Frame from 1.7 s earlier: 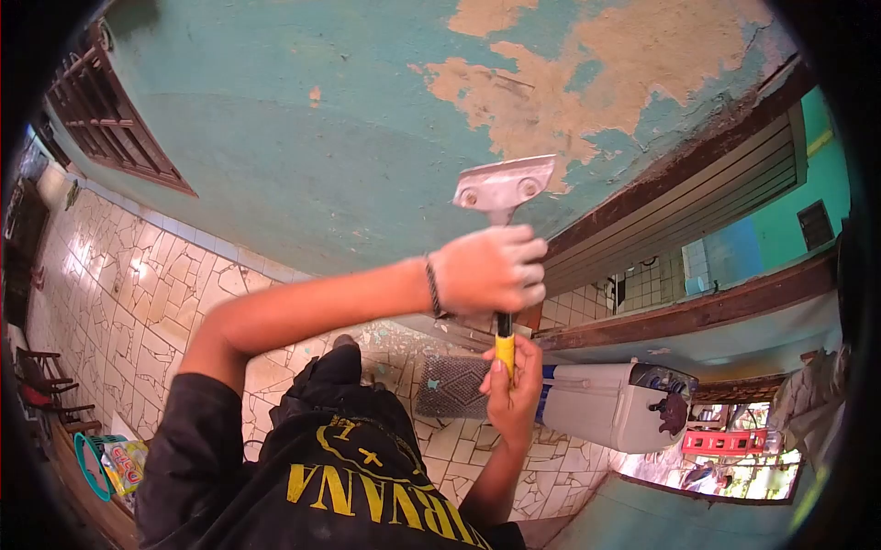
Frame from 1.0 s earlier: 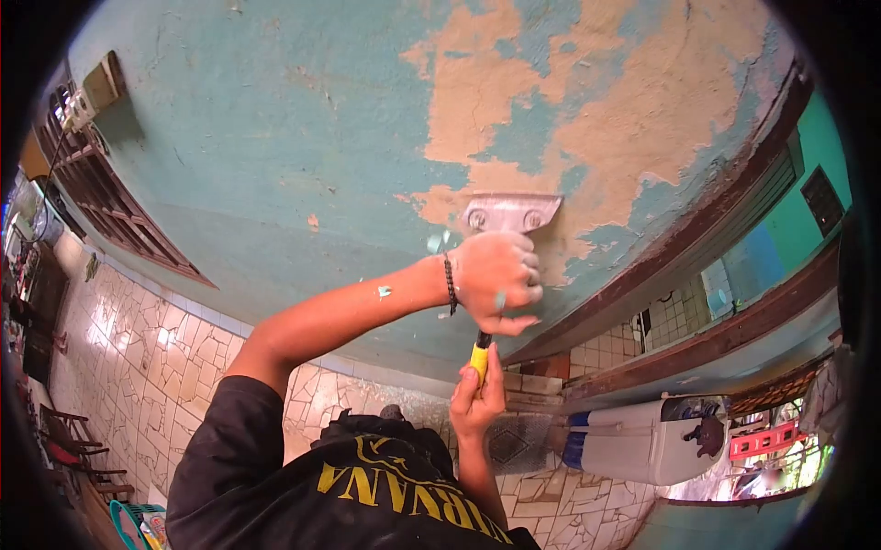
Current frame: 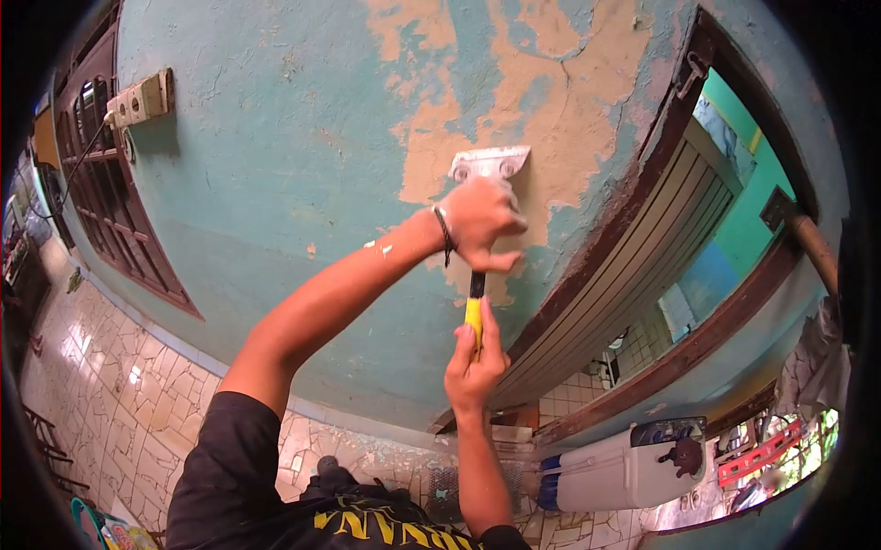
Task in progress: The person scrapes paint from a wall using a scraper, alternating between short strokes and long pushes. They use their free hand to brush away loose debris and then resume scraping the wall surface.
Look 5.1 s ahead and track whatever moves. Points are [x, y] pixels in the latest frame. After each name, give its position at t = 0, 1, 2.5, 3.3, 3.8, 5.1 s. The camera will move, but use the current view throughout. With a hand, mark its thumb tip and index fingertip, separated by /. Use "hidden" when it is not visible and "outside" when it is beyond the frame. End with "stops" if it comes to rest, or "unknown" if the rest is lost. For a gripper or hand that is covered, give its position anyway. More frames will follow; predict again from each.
paint scraper with yellow and black handle: [482, 250] [501, 197] [479, 226] [482, 163] [484, 153] [476, 235]
left hand: [511, 256]/[491, 231] [545, 188]/[511, 161] [525, 211]/[490, 187] [529, 142]/[492, 130] [529, 122]/[497, 114] [511, 230]/[487, 205]
right hand: [469, 327]/[484, 299] [488, 282]/[507, 248] [472, 301]/[495, 263] [471, 246]/[496, 208] [476, 237]/[499, 200] [457, 318]/[480, 285]

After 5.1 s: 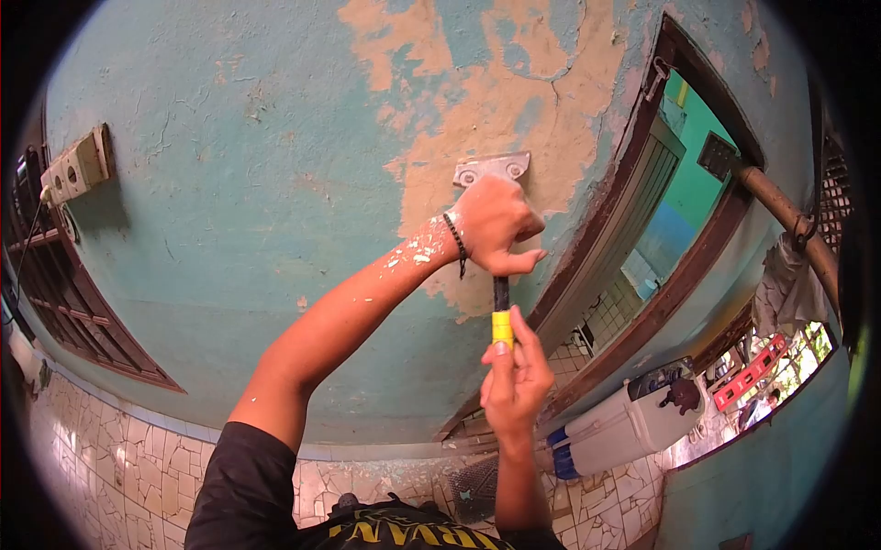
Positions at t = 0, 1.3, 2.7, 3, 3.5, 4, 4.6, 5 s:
paint scraper with yellow and black handle: [500, 264] [549, 207] [570, 156] [566, 132] [502, 205] [480, 229] [443, 332] [447, 313]
left hand: [532, 254]/[504, 233] [594, 163]/[561, 165] [604, 93]/[573, 101] [593, 66]/[564, 78] [542, 147]/[507, 158] [519, 177]/[485, 188] [471, 333]/[453, 323] [478, 310]/[459, 301]
right hand: [503, 346]/[512, 309] [547, 282]/[564, 238] [576, 235]/[587, 186] [577, 212]/[586, 164] [503, 294]/[522, 246] [481, 313]/[502, 266] [428, 398]/[445, 374] [434, 387]/[451, 361]

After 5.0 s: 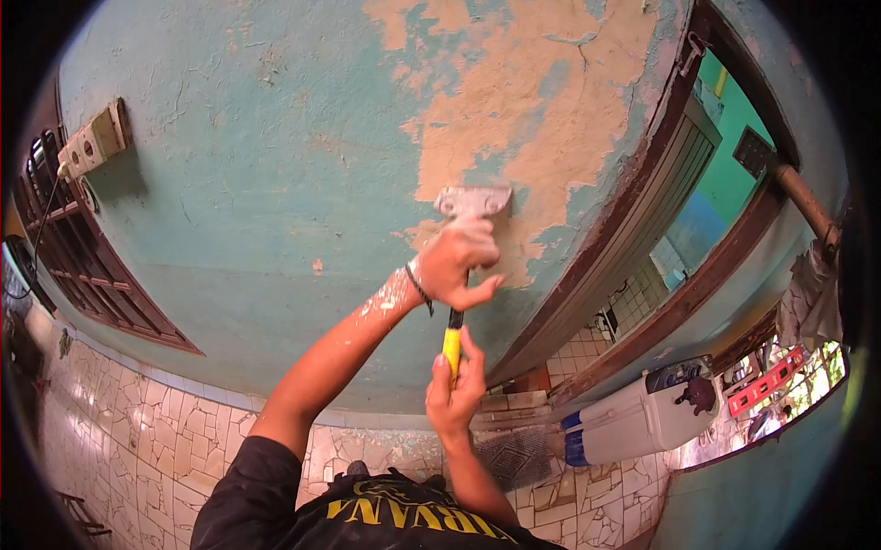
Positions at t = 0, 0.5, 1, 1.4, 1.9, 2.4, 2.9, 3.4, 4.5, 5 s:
paint scraper with yellow and black handle: [461, 282] [477, 273] [477, 288] [489, 271] [487, 294] [493, 293] [495, 286] [501, 280] [505, 251] [509, 239]
left hand: [494, 281]/[474, 270] [515, 264]/[494, 261] [510, 279]/[488, 274] [528, 263]/[505, 260] [519, 284]/[498, 279] [526, 283]/[507, 278] [533, 280]/[510, 274] [538, 270]/[514, 264] [545, 228]/[521, 227] [524, 203]/[507, 207]
right hand: [444, 359]/[463, 333] [457, 354]/[477, 326] [462, 363]/[481, 336] [471, 350]/[492, 321] [469, 368]/[487, 341] [478, 361]/[495, 337] [477, 359]/[496, 331] [484, 354]/[502, 327] [491, 333]/[509, 303] [494, 324]/[514, 294]

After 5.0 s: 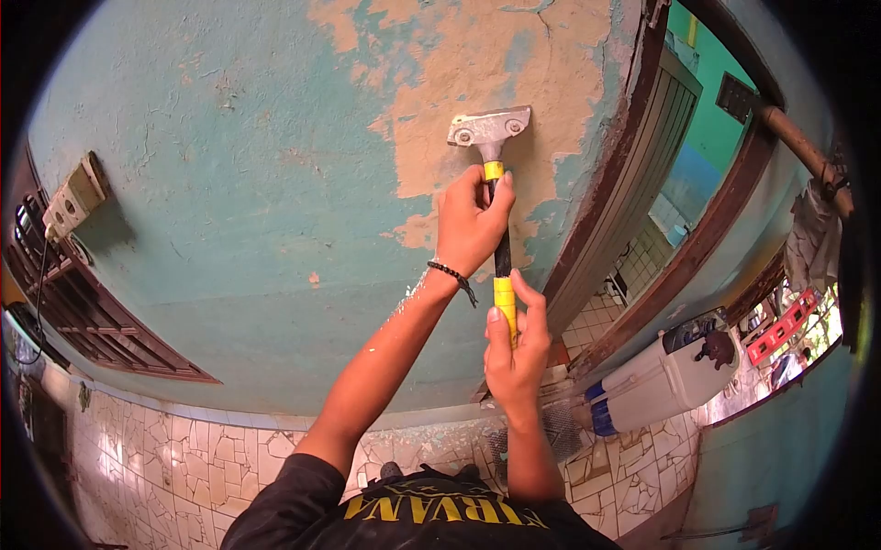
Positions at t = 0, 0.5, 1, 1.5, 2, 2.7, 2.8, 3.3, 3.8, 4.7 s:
paint scraper with yellow and black handle: [498, 223] [464, 310] [465, 247] [452, 299] [449, 311] [438, 270] [437, 245] [437, 296] [433, 308] [415, 262]
left hand: [508, 183]/[492, 190] [473, 289]/[474, 299] [470, 201]/[472, 219] [463, 265]/[457, 274] [458, 276]/[453, 281] [445, 231]/[442, 250] [444, 198]/[441, 224] [443, 258]/[438, 271] [439, 270]/[439, 284] [422, 222]/[424, 226]
right hand: [496, 312]/[512, 279] [462, 376]/[475, 352] [469, 330]/[482, 300] [448, 366]/[461, 344] [444, 374]/[458, 350] [439, 350]/[453, 324] [439, 332]/[454, 303] [434, 369]/[448, 344] [435, 375]/[448, 351] [415, 342]/[433, 312]

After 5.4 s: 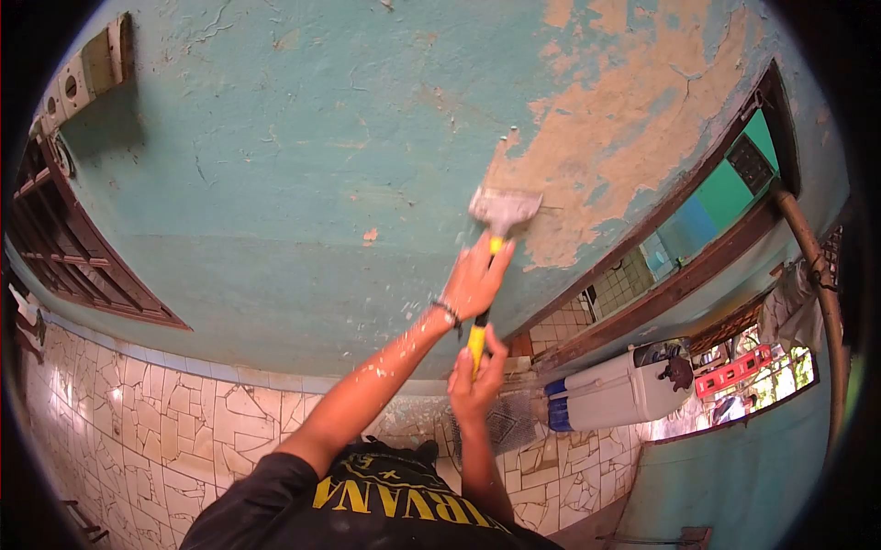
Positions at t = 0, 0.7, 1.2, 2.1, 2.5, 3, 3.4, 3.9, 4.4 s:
paint scraper with yellow and black handle: [489, 278] [470, 290] [533, 226] [524, 267] [523, 269] [525, 265] [544, 243] [560, 253] [560, 245]
left hand: [513, 263]/[502, 245] [492, 258]/[480, 262] [560, 172]/[546, 189] [549, 215]/[528, 239] [549, 207]/[530, 234] [551, 204]/[534, 231] [568, 182]/[547, 210] [582, 187]/[562, 215] [584, 181]/[564, 209]
right hand: [465, 352]/[487, 328] [447, 355]/[469, 333] [508, 310]/[527, 278] [502, 358]/[529, 312] [504, 359]/[534, 313] [504, 360]/[528, 315] [528, 346]/[554, 295] [547, 349]/[566, 301] [545, 342]/[567, 295]

